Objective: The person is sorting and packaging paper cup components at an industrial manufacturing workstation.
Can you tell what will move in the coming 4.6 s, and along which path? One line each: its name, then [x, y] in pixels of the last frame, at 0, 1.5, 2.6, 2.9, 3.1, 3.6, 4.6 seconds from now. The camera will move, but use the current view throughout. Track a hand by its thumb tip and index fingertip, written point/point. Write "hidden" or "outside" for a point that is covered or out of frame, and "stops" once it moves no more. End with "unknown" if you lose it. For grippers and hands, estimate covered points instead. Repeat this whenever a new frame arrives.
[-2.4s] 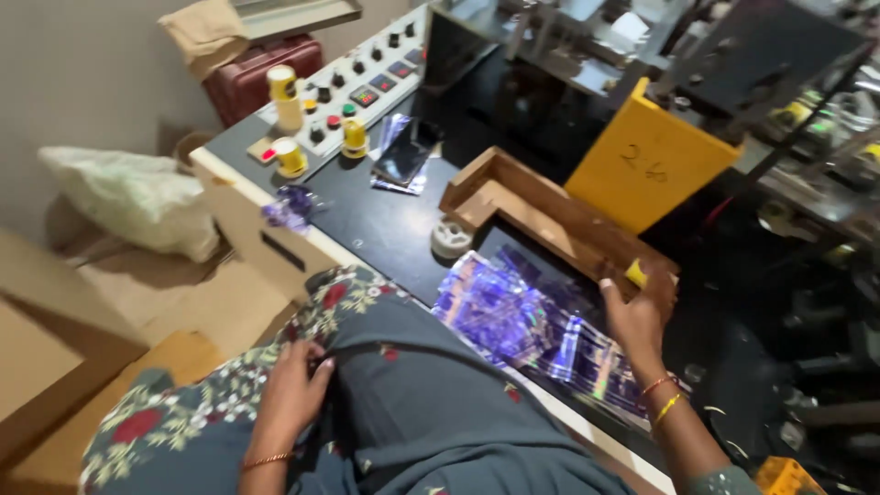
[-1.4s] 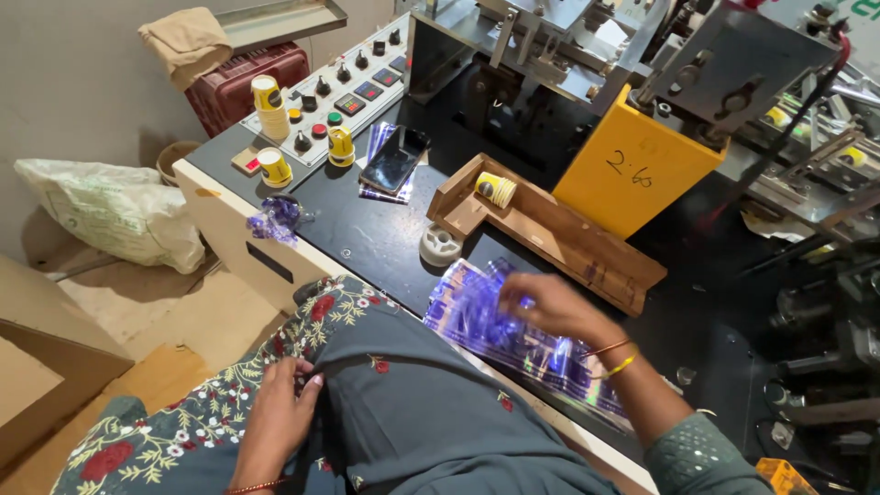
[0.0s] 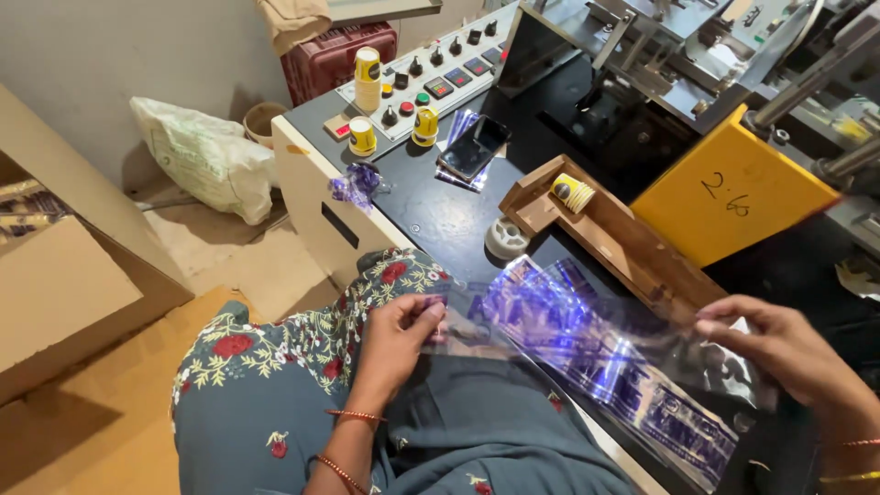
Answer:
purple-printed plastic sleeve: [577, 330] [529, 313] [514, 319] [515, 316] [523, 323] [530, 360] [284, 288]
left hand: [443, 307]/[446, 307] [492, 341]/[481, 323] [497, 331]/[480, 316] [504, 337]/[484, 302] [505, 338]/[497, 296] [511, 340]/[511, 334] [144, 308]/[166, 311]
right hand: [701, 333]/[700, 330] [511, 331]/[513, 330] [496, 348]/[488, 290] [511, 341]/[507, 301] [521, 341]/[532, 331] [529, 345]/[537, 356] [571, 308]/[570, 299]

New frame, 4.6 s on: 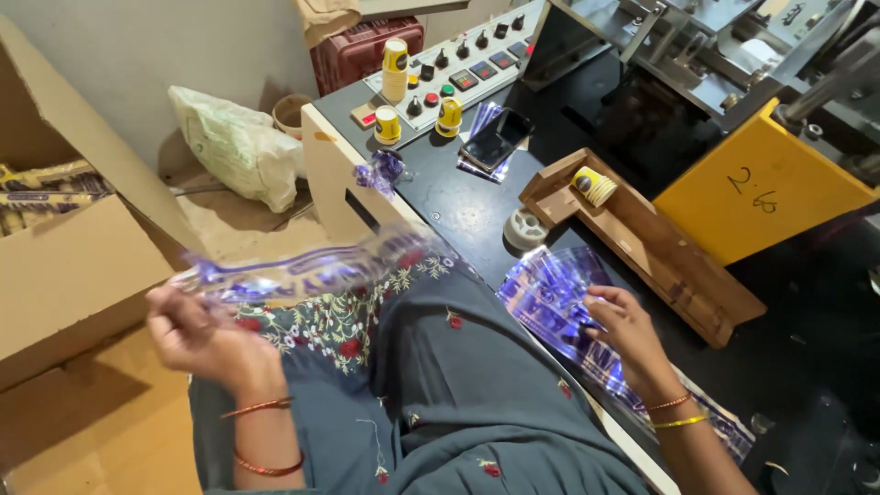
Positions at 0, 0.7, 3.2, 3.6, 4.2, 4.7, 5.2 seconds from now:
long stack of yellow paper cups: hidden hidden outside [714, 223] [656, 194] stops
purple-printed plastic sleeve: [309, 271] [417, 263] hidden [319, 300] [302, 298] [315, 268] [428, 248]
clear plastic sleeve: hidden [591, 272] [591, 272] [591, 272] [605, 256] [708, 253] [687, 312]
left hand: [180, 283]/[200, 287] [435, 283]/[432, 281] unknown
right hand: [590, 301]/[590, 292] [466, 309]/[476, 299] unknown

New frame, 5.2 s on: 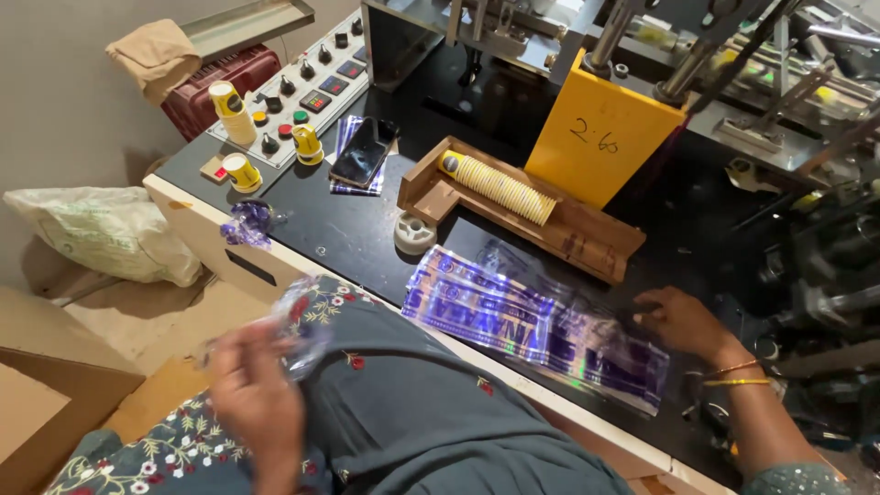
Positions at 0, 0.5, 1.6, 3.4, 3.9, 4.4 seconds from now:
purple-printed plastic sleeve: [296, 334] [598, 308] [473, 277] stops
clear plastic sleeve: [564, 292] [502, 257] stops
left hand: [257, 331]/[269, 326] [594, 271]/[586, 282] [303, 388]/[307, 389] unknown
right hand: [636, 322]/[635, 301] [666, 294]/[657, 277] [304, 294]/[284, 254] unknown

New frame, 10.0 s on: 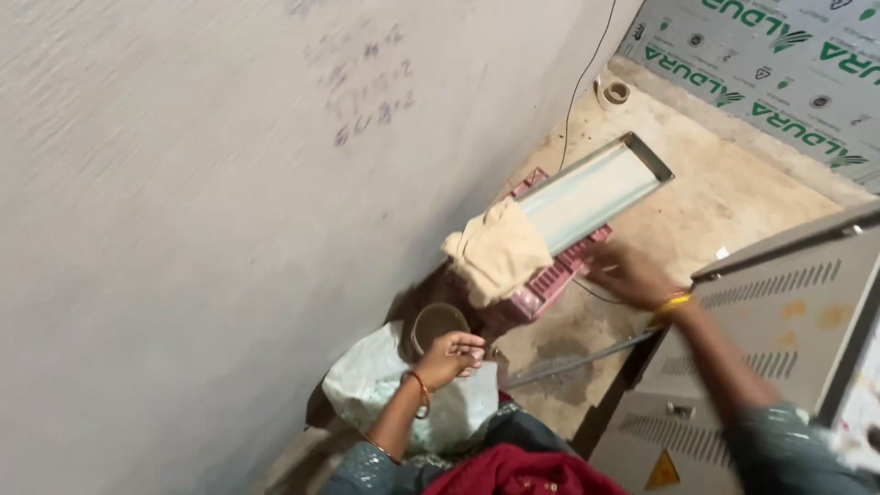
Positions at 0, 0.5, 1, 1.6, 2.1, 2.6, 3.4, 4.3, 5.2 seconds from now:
beige cloth: [498, 252] [469, 252] [470, 253] [476, 242] [470, 247] [506, 238] stops
thick stack of white cup blanks: hidden hidden [509, 252] [503, 242] [500, 231] [574, 253] [521, 405] outside outside
left hand: [479, 362]/[482, 346] [505, 272]/[499, 268] [504, 260]/[497, 263] [484, 258]/[485, 260] [479, 266]/[477, 266] [538, 274]/[512, 245] [488, 407]/[477, 370] outside outside
right hand: [587, 280]/[578, 258] [518, 264]/[525, 257] [525, 250]/[523, 240] [500, 260]/[517, 216] [494, 250]/[527, 218] [584, 269]/[599, 232] [634, 458]/[596, 420] outside outside

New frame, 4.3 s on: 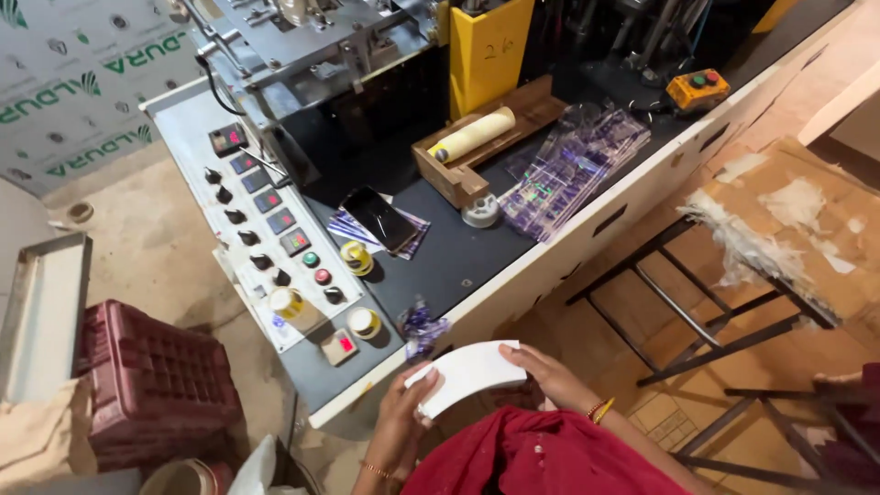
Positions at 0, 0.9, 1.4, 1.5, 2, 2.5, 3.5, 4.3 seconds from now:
thick stack of white cup blanks: [467, 373] [429, 266] [425, 261] stops
thin bunch of white cup blanks: hidden hidden hidden [441, 266] [476, 305] [539, 211] [538, 198] [538, 198]
left hand: [426, 381]/[427, 368] [413, 277]/[386, 251] [415, 282]/[404, 270] [424, 287]/[411, 269] [464, 321]/[454, 306] [421, 284]/[408, 258] [456, 316]/[447, 304] [470, 321]/[465, 316]
right hand: [504, 358]/[490, 356] [450, 250]/[460, 238] [454, 277]/[435, 238] [464, 276]/[441, 242] [496, 305]/[475, 283] [558, 231]/[550, 207] [497, 299]/[471, 276] [503, 302]/[485, 288]

